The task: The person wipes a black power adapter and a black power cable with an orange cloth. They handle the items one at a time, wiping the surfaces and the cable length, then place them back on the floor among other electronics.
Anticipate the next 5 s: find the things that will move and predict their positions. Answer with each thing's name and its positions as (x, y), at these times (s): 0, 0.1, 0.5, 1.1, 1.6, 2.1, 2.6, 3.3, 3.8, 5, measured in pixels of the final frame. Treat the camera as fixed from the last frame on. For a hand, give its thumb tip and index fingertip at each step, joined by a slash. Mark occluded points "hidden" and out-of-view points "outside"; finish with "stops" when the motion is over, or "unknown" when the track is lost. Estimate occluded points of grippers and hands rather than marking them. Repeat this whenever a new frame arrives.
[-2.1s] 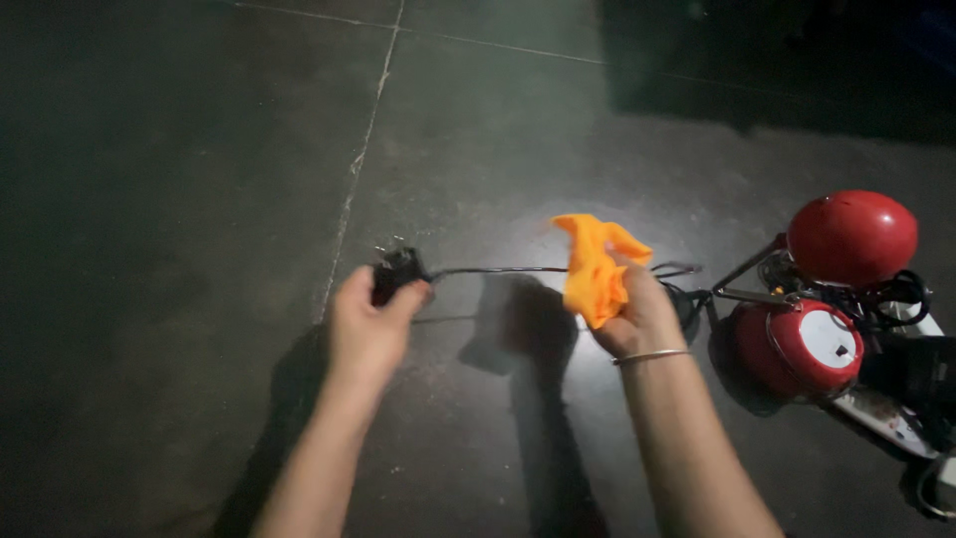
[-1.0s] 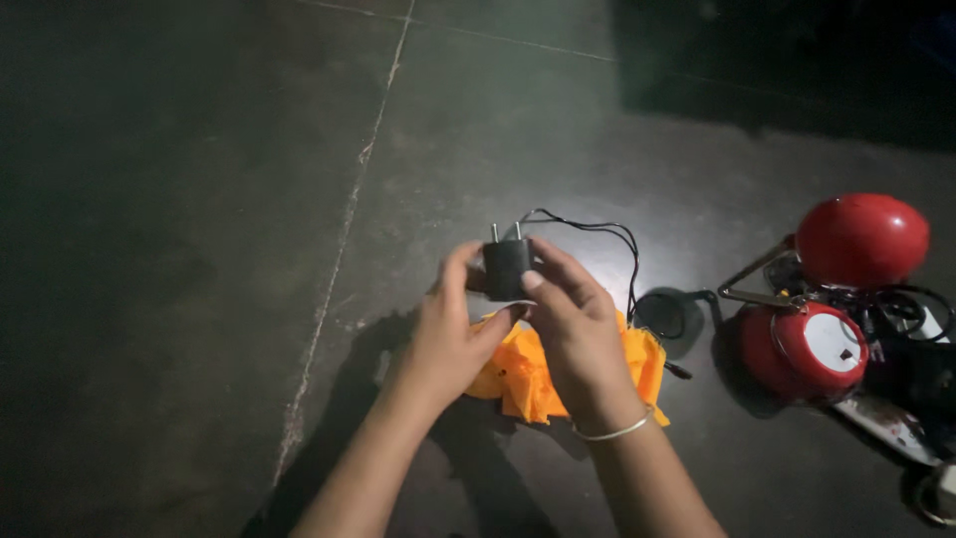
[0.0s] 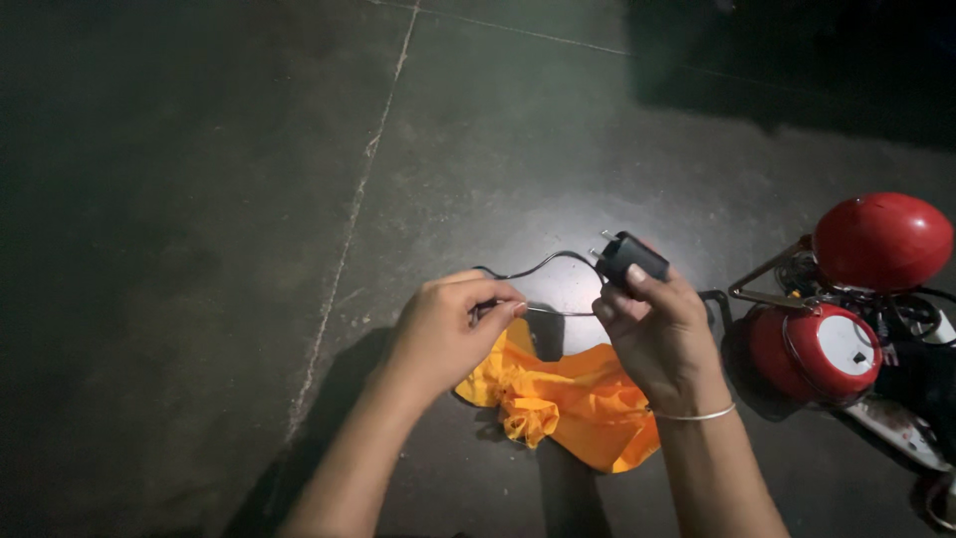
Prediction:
black power adapter with cable: (632, 262) (617, 270) (575, 288) (537, 336) (535, 255) (516, 183) (490, 208) (462, 289) (504, 249) (513, 291)
left hand: (519, 309)/(518, 302) (520, 307)/(516, 302) (521, 304)/(513, 293) (476, 267)/(476, 263) (530, 346)/(506, 300) (462, 263)/(462, 260) (435, 232)/(435, 231) (439, 246)/(443, 230) (465, 280)/(468, 274) (481, 281)/(480, 274)
right hand: (631, 265)/(621, 241) (619, 268)/(606, 247) (576, 280)/(587, 265) (544, 347)/(516, 323) (534, 263)/(525, 232) (531, 188)/(535, 168) (505, 196)/(509, 193) (473, 279)/(458, 253) (509, 245)/(518, 228) (515, 295)/(511, 277)

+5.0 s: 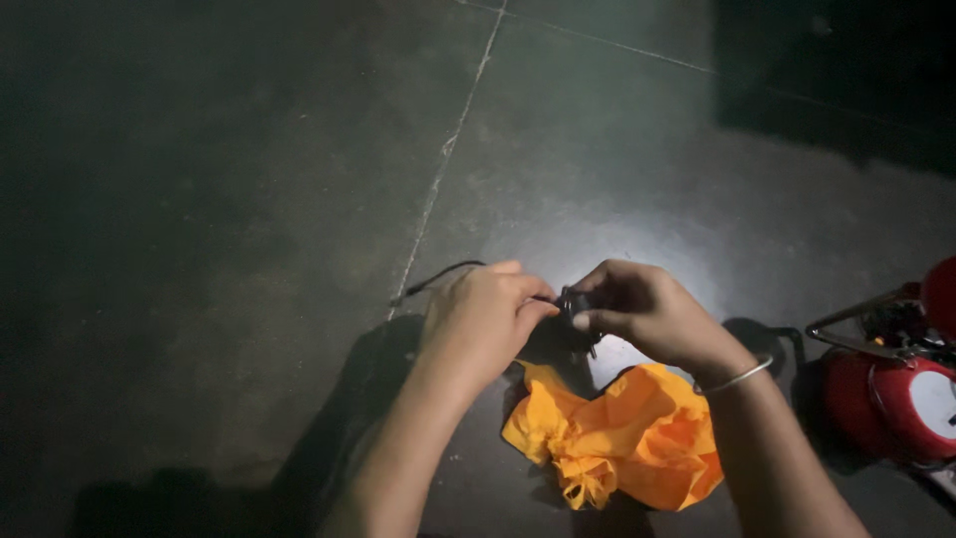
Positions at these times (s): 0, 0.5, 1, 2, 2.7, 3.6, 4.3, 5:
black power adapter with cable: (580, 317) (587, 295) (591, 261) (590, 310) (611, 272) (590, 282) (578, 307) (581, 329)
left hand: (551, 305)/(548, 297) (551, 281)/(563, 278) (553, 314)/(551, 309) (553, 300)/(566, 283) (573, 321)/(576, 303) (565, 300)/(563, 287) (575, 307)/(568, 288) (547, 296)/(554, 326)
right hand: (579, 321)/(576, 301) (610, 296)/(599, 278) (607, 259)/(615, 251) (617, 316)/(601, 297) (629, 292)/(633, 265) (605, 291)/(606, 253) (584, 310)/(584, 276) (609, 337)/(586, 285)

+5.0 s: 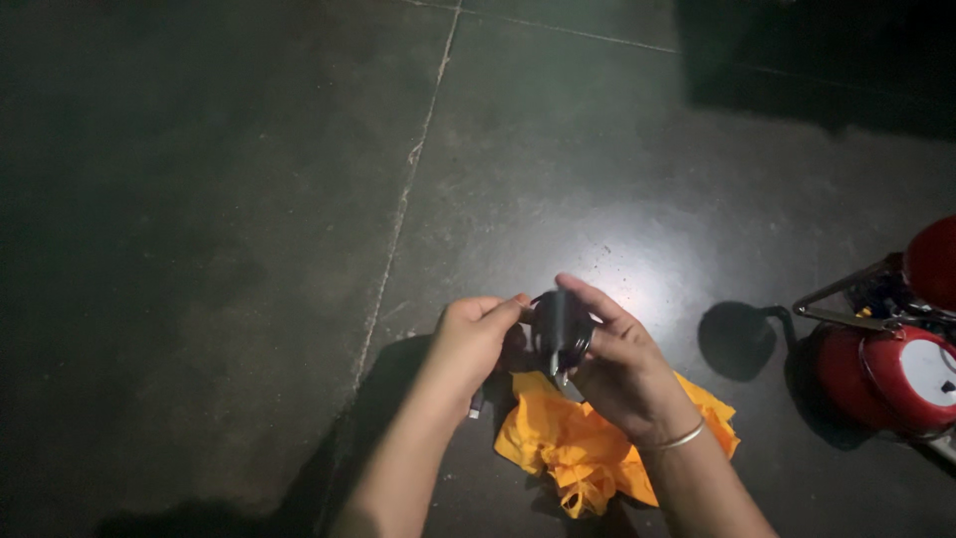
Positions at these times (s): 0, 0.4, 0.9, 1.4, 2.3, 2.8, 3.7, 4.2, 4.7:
black power adapter with cable: (560, 326) (587, 294) (560, 307) (560, 313) (567, 309) (562, 312) (554, 314) (553, 322) (548, 307)
left hand: (524, 296)/(534, 324) (557, 323)/(565, 304) (545, 311)/(539, 291) (536, 304)/(543, 291) (545, 313)/(556, 287) (541, 323)/(544, 311) (533, 326)/(535, 308) (540, 341)/(533, 330) (537, 325)/(525, 315)
right hand: (586, 331)/(561, 281) (608, 307)/(602, 274) (569, 321)/(573, 286) (566, 326)/(570, 288) (590, 316)/(584, 287) (566, 331)/(575, 287) (565, 325)/(566, 281) (559, 333)/(555, 291) (553, 320)/(551, 275)

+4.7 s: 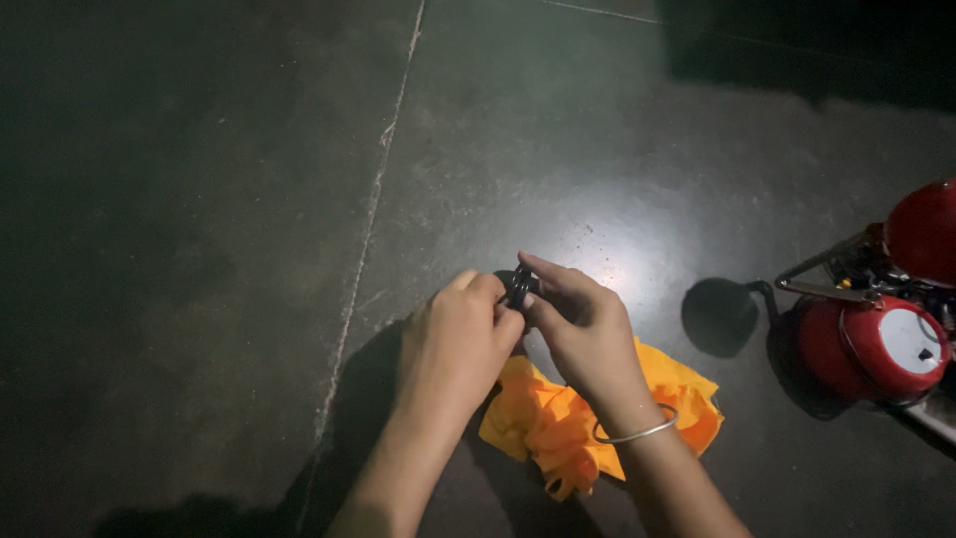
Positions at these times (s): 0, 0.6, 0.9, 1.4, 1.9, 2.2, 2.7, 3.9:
black power adapter with cable: (520, 288) (628, 272) (760, 303) (922, 385) outside outside outside (806, 334)
red desk lamp: (874, 330) (874, 330) (874, 330) (874, 330) (874, 330) (874, 330) (862, 317) (710, 268)
tray piled with chargers and cables: (934, 418) (934, 418) (934, 418) (934, 418) (934, 418) (934, 418) outside (948, 340)
left hand: (509, 307)/(498, 298) (647, 313)/(627, 283) (791, 337)/(763, 317) outside outside (948, 390)/(942, 354) (862, 376)/(878, 309) (727, 331)/(723, 248)
right hand: (526, 301)/(522, 256) (657, 284)/(658, 245) (789, 318)/(795, 281) outside outside outside outside (840, 352)/(867, 338)

